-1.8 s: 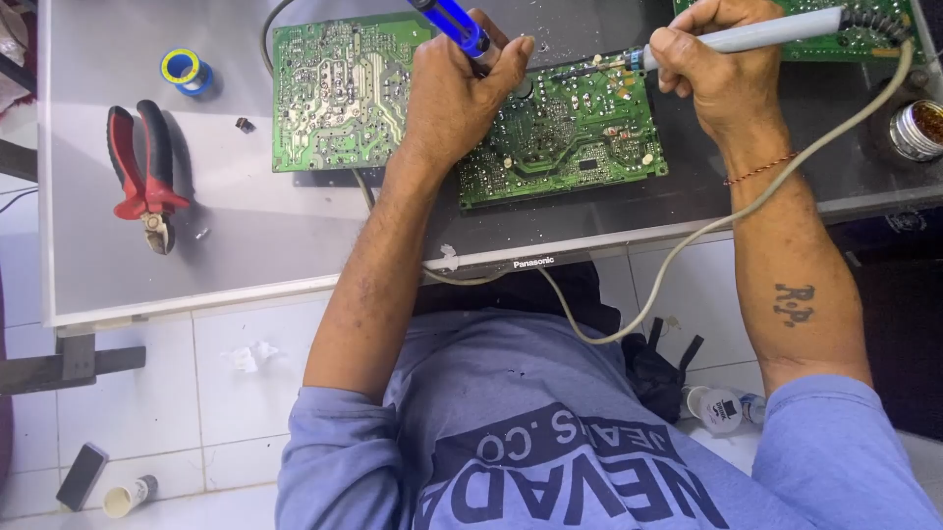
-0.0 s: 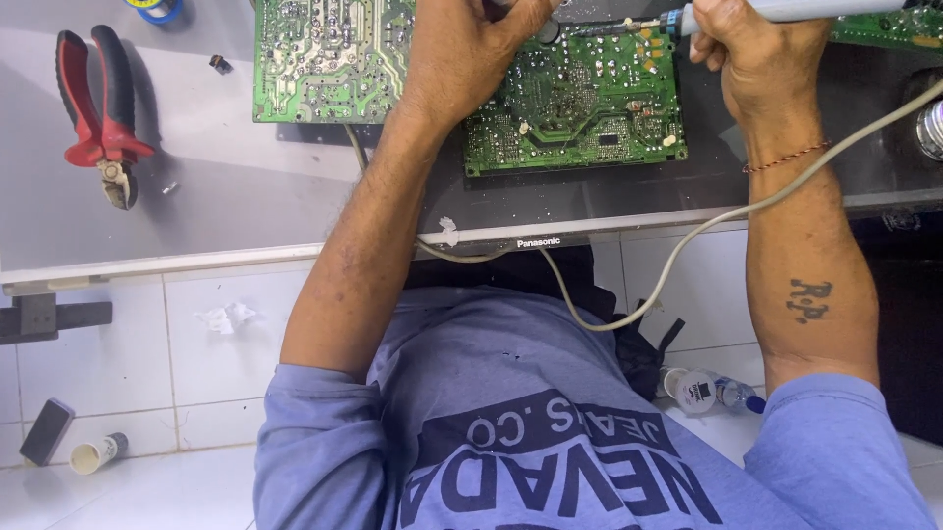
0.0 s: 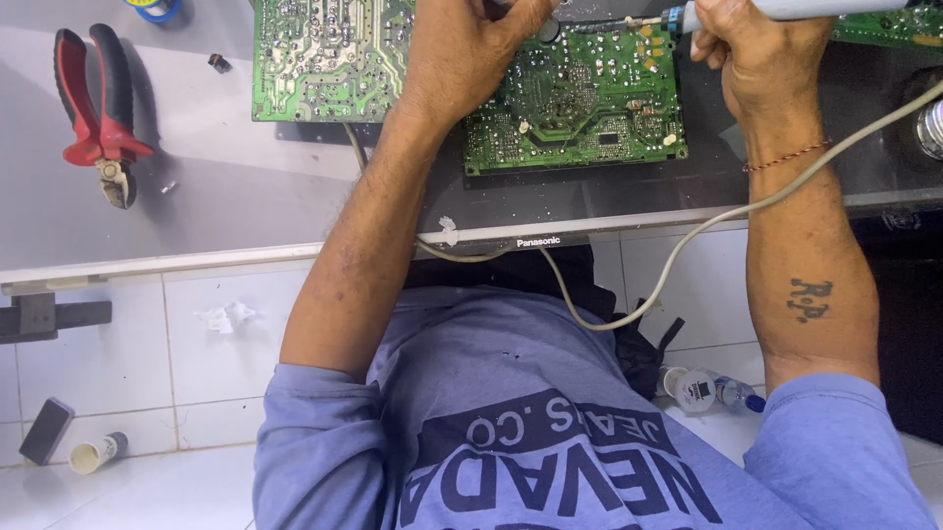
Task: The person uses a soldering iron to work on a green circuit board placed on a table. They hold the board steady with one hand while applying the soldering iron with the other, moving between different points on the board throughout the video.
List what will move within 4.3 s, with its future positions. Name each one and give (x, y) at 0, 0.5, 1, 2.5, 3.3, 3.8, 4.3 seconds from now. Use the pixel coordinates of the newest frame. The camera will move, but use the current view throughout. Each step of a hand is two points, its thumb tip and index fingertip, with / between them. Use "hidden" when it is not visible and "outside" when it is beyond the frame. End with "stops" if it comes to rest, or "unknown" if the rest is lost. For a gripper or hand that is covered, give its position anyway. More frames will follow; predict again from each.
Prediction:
left hand: outside/(508, 10) outside/(503, 20) outside/(497, 19) outside/(504, 23) outside/(501, 22) stops
right hand: outside/(708, 20) outside/(704, 19) outside/(701, 29) outside/(704, 22) (690, 14)/(699, 31) stops

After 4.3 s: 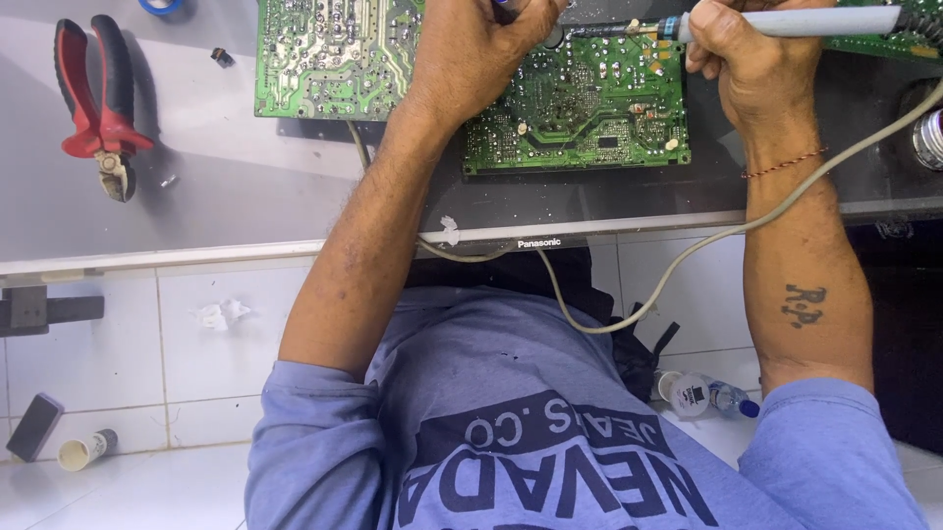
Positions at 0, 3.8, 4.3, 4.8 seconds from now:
gray soldering iron: (743, 25) (781, 22) (798, 40) (783, 47)
right hand: (698, 13)/(703, 32) (736, 5)/(747, 36) (748, 14)/(751, 34) (729, 21)/(734, 37)

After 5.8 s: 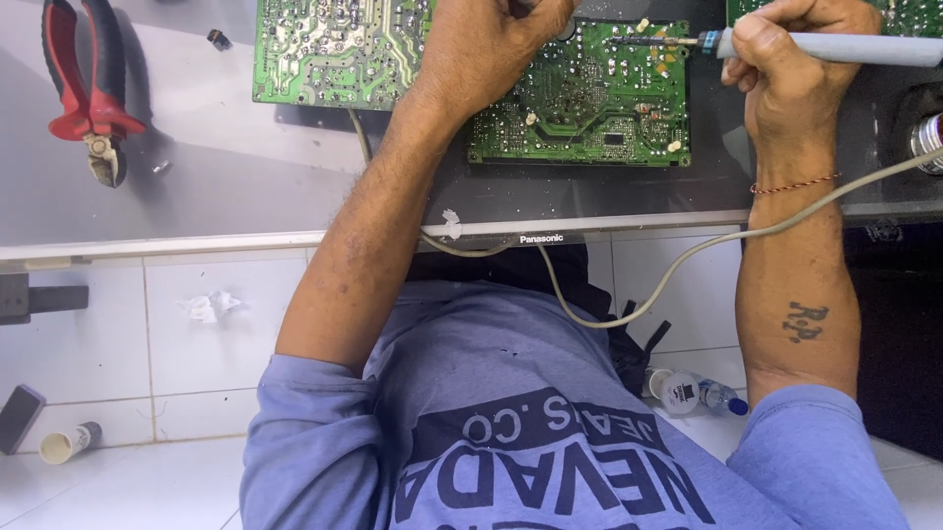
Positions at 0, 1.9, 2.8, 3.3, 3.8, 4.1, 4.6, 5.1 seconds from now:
gray soldering iron: (796, 46) (819, 50) (795, 107) (795, 117) (741, 141) (604, 116) (622, 122) (490, 121)
blue and silver desoldering pump: (520, 6) (491, 1) (231, 128) (259, 130) (276, 144) stops
left hand: outside/(517, 19) outside/(513, 37) (279, 124)/(222, 129) (284, 121)/(232, 111) (437, 267)/(420, 188) (603, 372)/(598, 319) (572, 234)/(568, 239) (467, 258)/(478, 247)
right hand: (741, 21)/(743, 34) (779, 23)/(780, 29) (790, 107)/(796, 84) (786, 114)/(785, 95) (682, 99)/(724, 94) (613, 63)/(621, 93) (654, 127)/(658, 125) unknown

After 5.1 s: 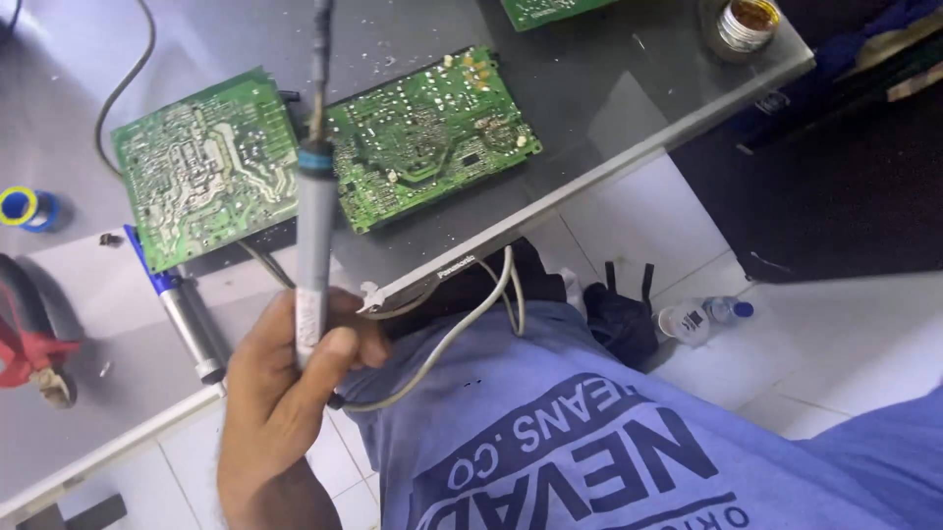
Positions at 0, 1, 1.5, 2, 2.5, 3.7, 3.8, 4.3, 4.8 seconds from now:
gray soldering iron: (314, 213) (347, 267) (438, 239) (521, 104) outside outside outside outside outside
left hand: (348, 333)/(360, 316) (359, 389)/(374, 358) (455, 354)/(479, 320) (480, 360)/(509, 290) (461, 325)/(459, 297) (357, 275)/(361, 269) (357, 274)/(360, 269) (341, 272)/(343, 274) (328, 234)/(296, 221)

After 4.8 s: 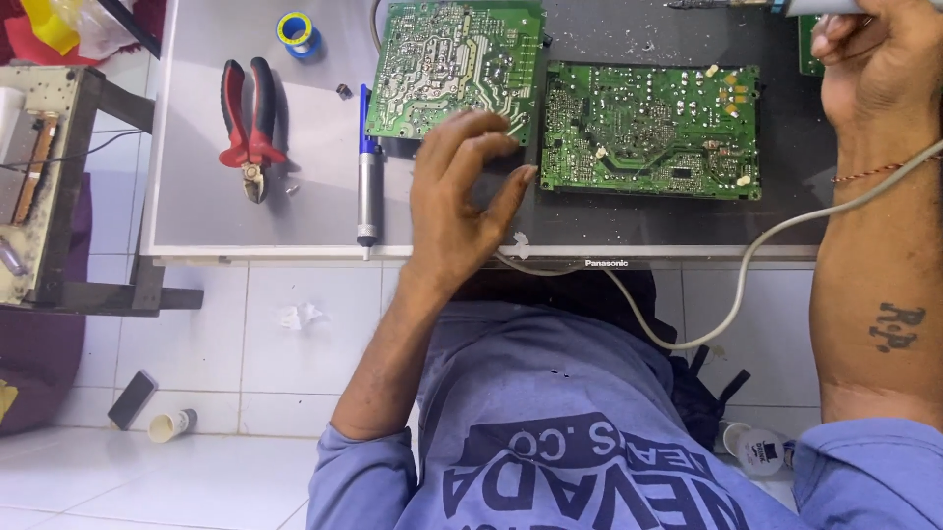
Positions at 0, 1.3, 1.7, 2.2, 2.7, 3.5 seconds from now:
gray soldering iron: (832, 4) (835, 2) (839, 2) (839, 5) (843, 7) (806, 19)
dark green circuit board: (650, 130) (654, 144) (652, 140) (664, 137) (664, 131) (644, 171)
left hand: (533, 171)/(515, 148) (637, 137)/(625, 76) (638, 139)/(609, 95) (674, 163)/(632, 93) (682, 174)/(655, 89) (660, 234)/(665, 111)
right hand: outside/(848, 19) (876, 10)/outside (877, 6)/outside outside outside (851, 3)/(851, 27)

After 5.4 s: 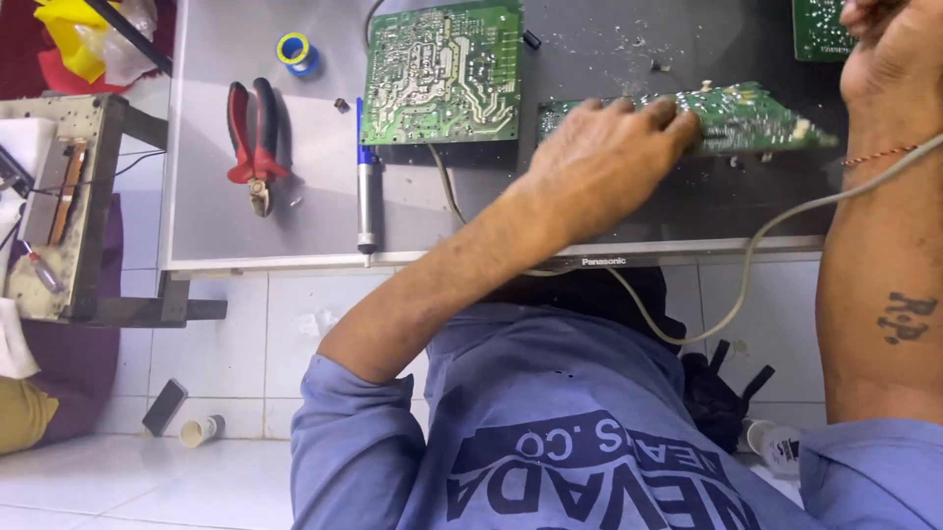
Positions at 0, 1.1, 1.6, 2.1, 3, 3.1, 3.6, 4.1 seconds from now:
dark green circuit board: (681, 125) (628, 132) (634, 132) (630, 127) (626, 137) stops
left hand: (661, 157)/(682, 125) (674, 198)/(642, 137) (667, 156)/(642, 76) (614, 182)/(606, 131) (579, 191)/(568, 154) (578, 191)/(567, 156) (561, 183)/(536, 192) (573, 196)/(542, 186)

